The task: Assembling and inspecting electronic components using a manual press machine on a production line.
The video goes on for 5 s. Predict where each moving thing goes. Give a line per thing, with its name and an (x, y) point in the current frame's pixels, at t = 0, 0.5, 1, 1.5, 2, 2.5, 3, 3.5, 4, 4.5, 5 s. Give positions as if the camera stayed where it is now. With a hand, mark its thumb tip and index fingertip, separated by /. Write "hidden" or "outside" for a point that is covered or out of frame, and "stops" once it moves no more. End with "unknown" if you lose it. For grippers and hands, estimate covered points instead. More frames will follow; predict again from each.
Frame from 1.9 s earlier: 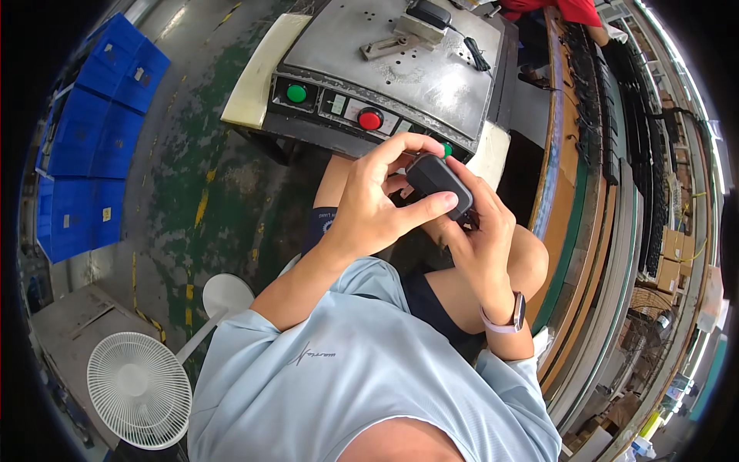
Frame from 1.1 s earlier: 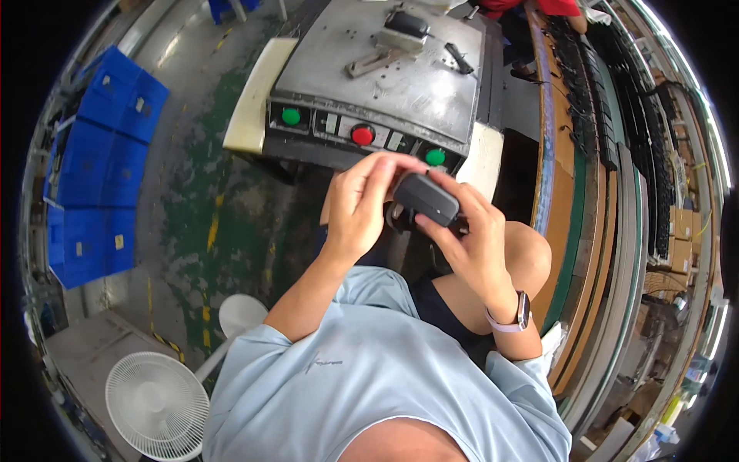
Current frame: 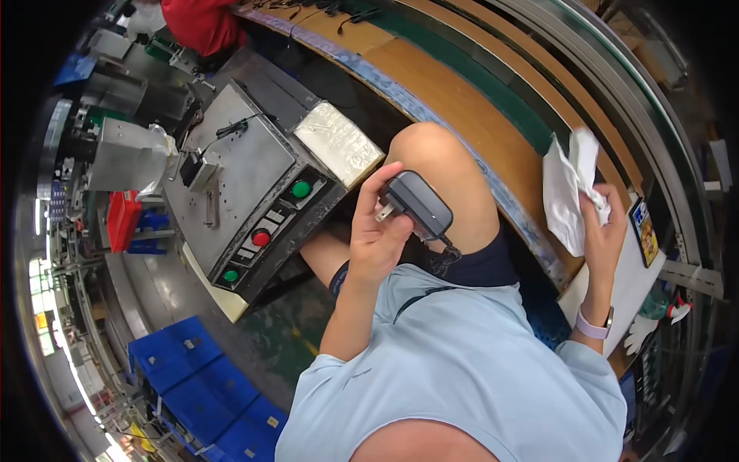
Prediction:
black power adapter with cord: (418, 204) (389, 221) (420, 214) (394, 225) (397, 234) (399, 243) (394, 251) (359, 250) (319, 160) (223, 96) (193, 173)
black power adapter with cord: (192, 169) (192, 169) (192, 169) (192, 169) (192, 169) (192, 169) (192, 169) (192, 169) (192, 169) (184, 179) (234, 305)
white cloth: (573, 188) (413, 183) (428, 145) (541, 153) (409, 198) (403, 204) (383, 203) (488, 130) (500, 110) stops
left hand: (406, 220)/(385, 163) (409, 241)/(382, 185) (427, 234)/(405, 175) (408, 242)/(390, 179) (418, 218)/(398, 171) (423, 254)/(393, 186) (409, 262)/(374, 194) (392, 258)/(364, 193) (268, 200)/(237, 179) (188, 190)/(169, 176) (253, 285)/(242, 280)
right hand: (580, 208)/(586, 194) (440, 222)/(442, 198) (458, 183)/(465, 158) (534, 151)/(546, 123) (464, 206)/(464, 172) (438, 211)/(429, 170) (413, 236)/(398, 182) (538, 120)/(546, 94) (365, 122)/(343, 134) (234, 86)/(234, 87) (232, 160)/(192, 160)

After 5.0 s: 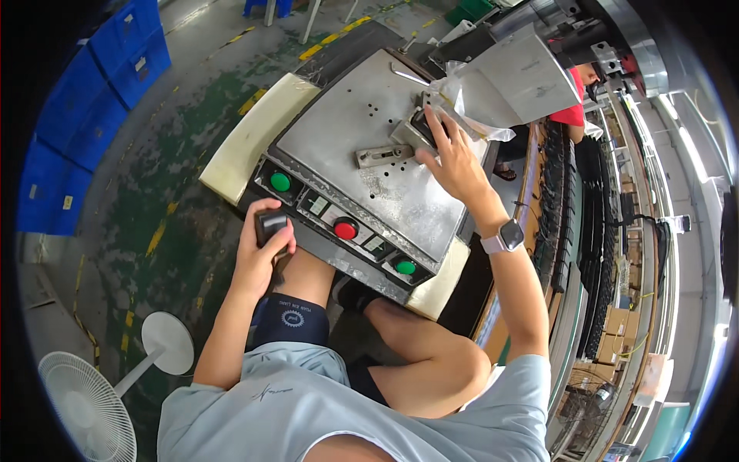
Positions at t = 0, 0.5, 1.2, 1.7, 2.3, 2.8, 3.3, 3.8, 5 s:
black power adapter with cord: (425, 127) (432, 126) (432, 126) (432, 126) (432, 126) (432, 126) (432, 126) (432, 126) (285, 240)
black power adapter with cord: (271, 229) (416, 276) (551, 424) (551, 424) hidden hidden hidden hidden hidden
black power adapter with cord: hidden hidden (551, 275) (565, 299) (572, 428) (530, 413) (509, 439) (530, 428) (429, 120)
left hand: (288, 231)/(280, 202) (396, 249)/(401, 208) (341, 340)/(349, 326) (333, 351)/(339, 335) (531, 425)/(559, 404) (506, 433)/(542, 390) (492, 451)/(527, 417) (483, 425)/(516, 395) (274, 224)/(291, 190)
right hand: (422, 166)/(432, 118) (377, 298)/(398, 238) (556, 346)/(557, 353) (554, 290)/(566, 297) (553, 402)/(591, 408) (487, 394)/(550, 392) (469, 427)/(526, 407) (507, 446)/(547, 388) (424, 145)/(438, 110)

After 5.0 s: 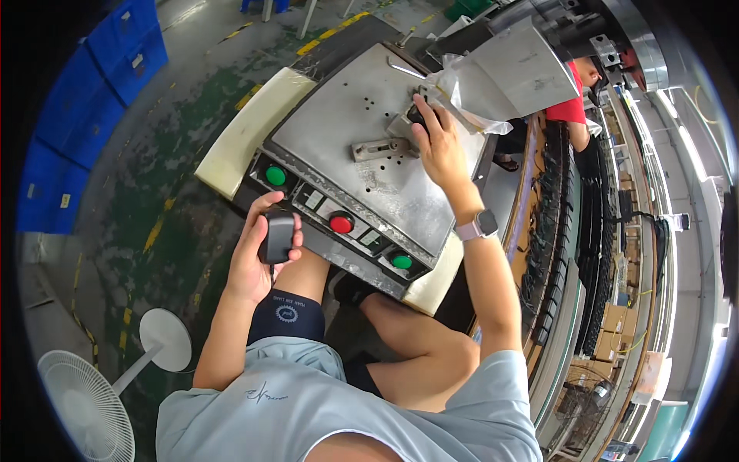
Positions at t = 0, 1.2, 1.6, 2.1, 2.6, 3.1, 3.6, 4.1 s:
black power adapter with cord: (276, 236) (541, 396) hidden hidden hidden hidden hidden hidden
black power adapter with cord: (420, 114) hidden (415, 115) (415, 115) (415, 115) (419, 111) (267, 239) (250, 240)
black power adapter with cord: hidden (525, 319) (525, 314) (528, 313) (605, 384) (554, 221) (437, 129) (529, 152)
left hand: (264, 219)/(281, 186) (326, 308)/(336, 294) (351, 322)/(363, 308) (315, 312)/(324, 301) (330, 260)/(344, 249) (404, 111)/(417, 77) (276, 241)/(273, 208) (267, 251)/(260, 220)
right hand: (415, 139)/(429, 104) (546, 389)/(546, 391) (529, 317)/(526, 320) (522, 307)/(527, 321) (604, 381)/(617, 385) (538, 231)/(555, 206) (426, 137)/(437, 122) (521, 151)/(526, 141)

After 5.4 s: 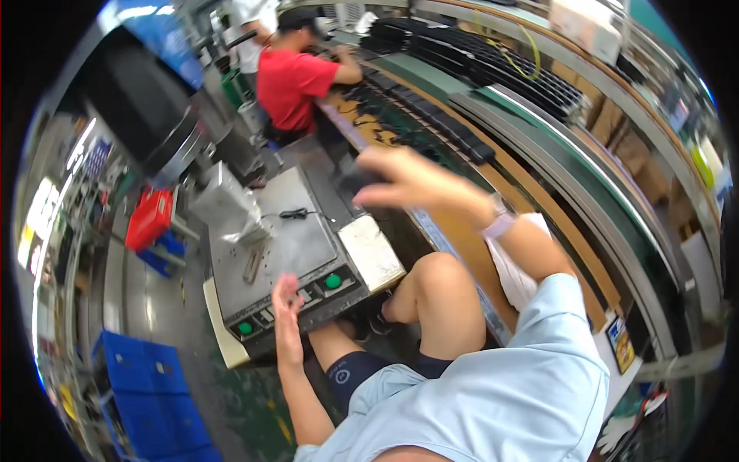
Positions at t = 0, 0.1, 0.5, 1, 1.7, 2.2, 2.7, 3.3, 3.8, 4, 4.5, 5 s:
black power adapter with cord: (360, 185) (480, 110) (657, 256) (657, 256) (657, 256) (657, 256) (657, 256) (657, 256) (657, 256) (657, 256) hidden hidden
black power adapter with cord: hidden hidden hidden (248, 223) (240, 314) (260, 330) (275, 296) (620, 208) (634, 219) stops
black power adapter with cord: (482, 154) (482, 154) (482, 154) (503, 91) (266, 207) (247, 225) (249, 226) (249, 226) (249, 226) (249, 226) (249, 226) (255, 213)
black power adapter with cord: hidden hidden hidden hidden hidden hidden hidden hidden (606, 310) (606, 307) (701, 275) (360, 141)
left hand: (283, 307)/(284, 276) (305, 319)/(314, 302) (346, 341)/(352, 333) (255, 281)/(249, 277) (231, 323)/(229, 291) (271, 326)/(253, 319) (273, 293)/(264, 273) (350, 349)/(363, 347) (375, 342)/(379, 335) (371, 344)/(376, 336) (319, 336)/(321, 326) (256, 221)/(240, 200)
right hand: (364, 200)/(368, 181) (467, 131)/(467, 112) (516, 155)/(532, 155) (501, 106)/(501, 62) (281, 206)/(266, 190) (276, 225)/(249, 213) (303, 324)/(285, 294) (610, 213)/(617, 207) (587, 320)/(608, 299) (590, 320)/(608, 301) (681, 283)/(710, 259) (367, 169)/(347, 129)

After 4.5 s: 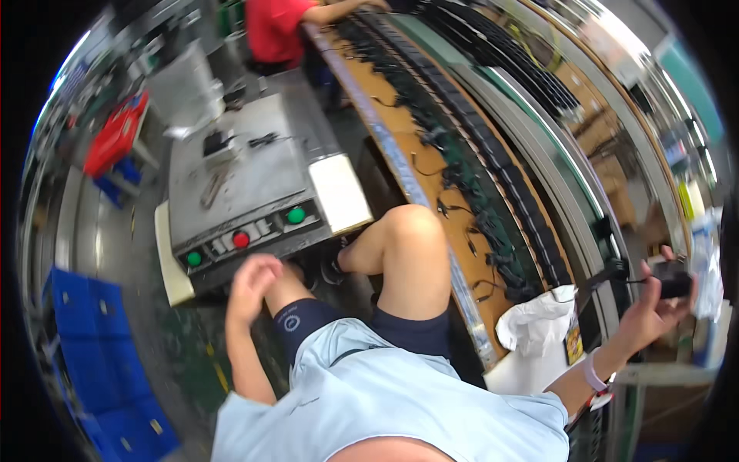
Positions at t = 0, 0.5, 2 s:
black power adapter with cord: (215, 143) (226, 132) (577, 143)
black power adapter with cord: (671, 280) (376, 68) hidden
left hand: (272, 275)/(276, 264) (226, 141)/(214, 117) (292, 265)/(307, 250)
right hand: (652, 281)/(680, 269) (375, 96)/(365, 54) (570, 152)/(579, 147)

